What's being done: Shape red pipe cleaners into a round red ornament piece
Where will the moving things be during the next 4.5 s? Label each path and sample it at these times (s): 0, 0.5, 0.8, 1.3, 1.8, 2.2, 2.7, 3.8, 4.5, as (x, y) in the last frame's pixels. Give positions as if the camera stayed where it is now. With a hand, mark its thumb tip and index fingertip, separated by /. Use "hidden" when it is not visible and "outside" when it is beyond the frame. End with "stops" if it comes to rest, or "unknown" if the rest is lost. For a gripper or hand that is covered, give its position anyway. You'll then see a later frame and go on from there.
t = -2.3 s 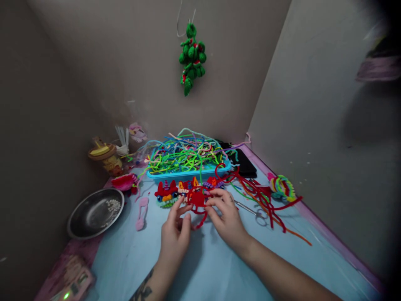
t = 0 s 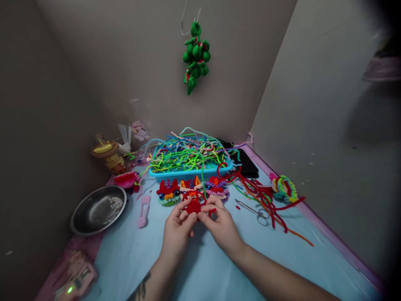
red pipe cleaner ornament: (194, 206) (193, 204) (190, 202) (192, 205) (197, 210) (200, 212) (203, 204) (183, 200) (190, 204)
left hand: (197, 211)/(190, 201) (194, 208)/(187, 198) (188, 205)/(183, 199) (191, 206)/(185, 199) (198, 213)/(194, 205) (201, 215)/(197, 206) (196, 216)/(193, 214) (184, 204)/(174, 202) (192, 210)/(182, 207)
right hand: (201, 211)/(200, 215) (203, 210)/(202, 211) (208, 212)/(205, 216) (203, 219)/(201, 201) (205, 211)/(205, 211) (203, 208)/(205, 213) (212, 200)/(210, 207) (213, 207)/(210, 200) (211, 209)/(206, 211)

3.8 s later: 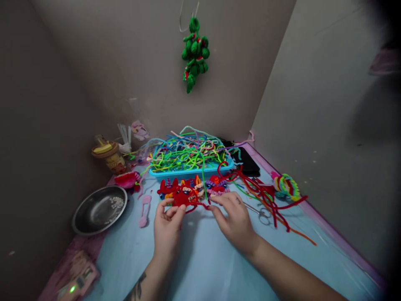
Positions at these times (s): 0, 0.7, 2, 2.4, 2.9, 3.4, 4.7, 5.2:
red pipe cleaner ornament: (184, 200) (191, 204) (196, 205) (196, 203) (195, 204) (192, 201) (197, 205) (197, 204)
left hand: (184, 204)/(174, 202) (192, 209)/(183, 206) (197, 211)/(187, 206) (198, 212)/(187, 204) (200, 213)/(191, 206) (196, 209)/(193, 209) (201, 213)/(200, 218) (202, 215)/(200, 216)
right hand: (214, 206)/(210, 200) (211, 208)/(207, 210) (200, 219)/(197, 214) (201, 216)/(200, 214) (206, 213)/(200, 215) (205, 220)/(198, 221) (206, 207)/(206, 208) (203, 211)/(205, 214)

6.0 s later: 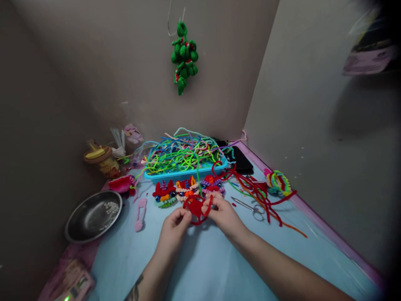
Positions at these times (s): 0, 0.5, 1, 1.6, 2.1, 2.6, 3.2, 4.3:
red pipe cleaner ornament: (195, 208) (187, 205) (189, 207) (189, 205) (190, 209) (191, 214) (196, 205) (190, 207)
left hand: (191, 213)/(190, 222) (192, 213)/(193, 215) (193, 213)/(195, 211) (194, 215)/(196, 212) (197, 219)/(199, 216) (198, 221)/(198, 224) (189, 215)/(182, 201) (191, 218)/(182, 195)
right hand: (203, 207)/(204, 209) (204, 213)/(197, 209) (200, 213)/(203, 216) (195, 215)/(198, 217) (197, 217)/(201, 219) (198, 215)/(200, 216) (204, 201)/(205, 211) (197, 212)/(204, 219)

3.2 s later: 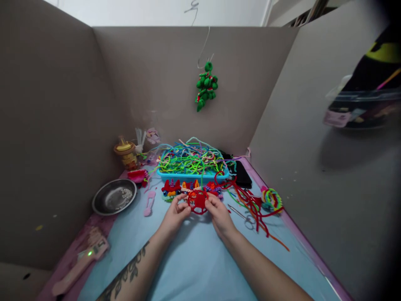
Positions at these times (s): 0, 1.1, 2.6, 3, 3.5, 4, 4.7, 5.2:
right hand: (206, 200)/(204, 208) (198, 206)/(203, 214) (207, 205)/(201, 203) (206, 208)/(199, 209) (203, 208)/(200, 207) (200, 222)/(195, 207) (203, 211)/(198, 200) (196, 217)/(196, 221)

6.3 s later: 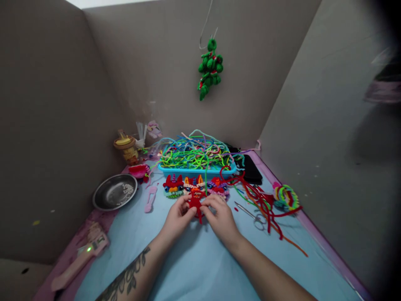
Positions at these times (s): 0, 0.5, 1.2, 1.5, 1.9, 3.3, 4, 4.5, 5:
left hand: (198, 208)/(195, 199) (196, 207)/(193, 197) (201, 210)/(195, 204) (193, 203)/(189, 195) (197, 208)/(193, 197) (190, 201)/(183, 195) (194, 203)/(188, 189) (194, 202)/(187, 192) (197, 206)/(190, 194)

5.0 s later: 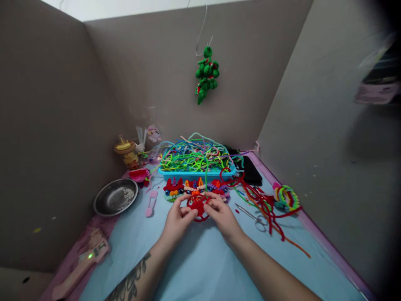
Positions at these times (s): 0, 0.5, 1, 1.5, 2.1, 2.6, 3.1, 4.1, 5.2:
right hand: (204, 205)/(207, 212) (207, 201)/(208, 210) (204, 204)/(205, 210) (202, 207)/(201, 211) (204, 206)/(206, 212) (202, 208)/(202, 209) (204, 210)/(195, 206) (205, 209)/(199, 209) (203, 212)/(197, 212)

